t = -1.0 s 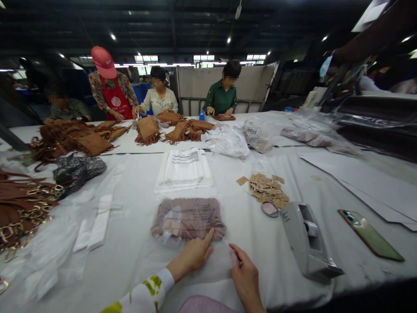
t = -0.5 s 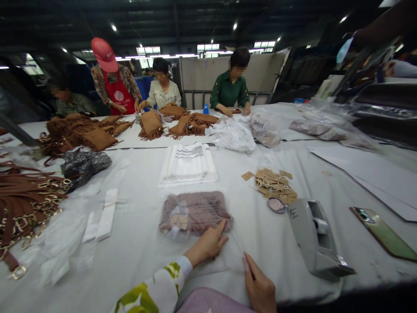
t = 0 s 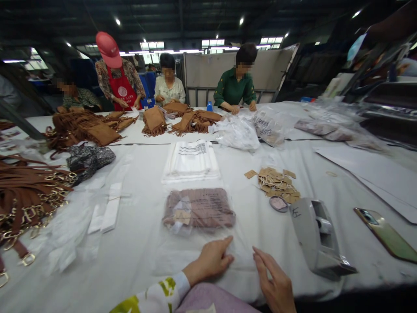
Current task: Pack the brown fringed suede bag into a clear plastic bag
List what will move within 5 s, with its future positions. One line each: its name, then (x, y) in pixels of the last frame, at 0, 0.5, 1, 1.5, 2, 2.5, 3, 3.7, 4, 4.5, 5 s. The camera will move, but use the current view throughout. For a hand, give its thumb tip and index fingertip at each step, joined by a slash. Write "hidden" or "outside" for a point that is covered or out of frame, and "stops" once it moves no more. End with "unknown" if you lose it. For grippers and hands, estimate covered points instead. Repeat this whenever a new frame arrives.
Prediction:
clear plastic bag containing brown suede bag: (199, 222) (200, 221) (199, 221) (195, 227) (195, 228) (195, 229) (194, 229) stops
strip of clear tape: hidden hidden hidden hidden hidden hidden hidden hidden (337, 262) (348, 286) (262, 248)
left hand: (232, 258)/(233, 237) (140, 250)/(153, 236) (158, 255)/(167, 251) (155, 243)/(159, 251) (153, 232)/(156, 239) (156, 229)/(157, 238) (191, 250)/(201, 242) (218, 257)/(224, 240) (217, 256)/(224, 241) (217, 257)/(223, 241) (217, 256)/(222, 237)
right hand: (257, 261)/(252, 249) (246, 236)/(239, 221) (244, 244)/(232, 239) (236, 235)/(231, 235) (234, 226)/(236, 238) (232, 227)/(233, 236) (233, 230)/(232, 231) (339, 254)/(336, 249) (354, 261)/(347, 268) (355, 286)/(349, 287) (266, 248)/(263, 250)

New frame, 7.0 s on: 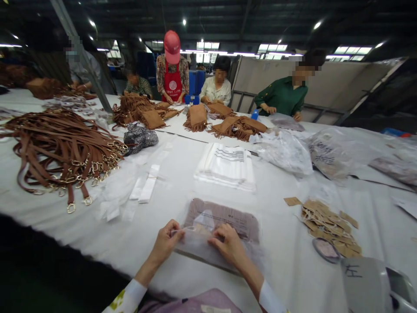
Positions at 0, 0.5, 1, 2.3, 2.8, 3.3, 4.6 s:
strip of clear tape: hidden hidden hidden outside outside outside (185, 224)
left hand: (184, 228)/(179, 232) (181, 219)/(180, 226) (188, 232)/(189, 223) unknown
right hand: (210, 237)/(212, 238) (212, 231)/(211, 225) (201, 247)/(194, 232) outside outside outside (191, 226)/(193, 226)

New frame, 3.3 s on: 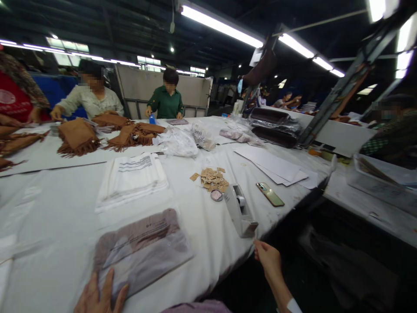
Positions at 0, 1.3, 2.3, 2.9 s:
clear plastic bag containing brown suede bag: hidden (133, 251) (132, 249) (143, 247)
strip of clear tape: (255, 240) (95, 269) hidden hidden
right hand: (255, 236)/(253, 243) (103, 265)/(108, 262) (109, 234)/(114, 229) (170, 222)/(176, 208)

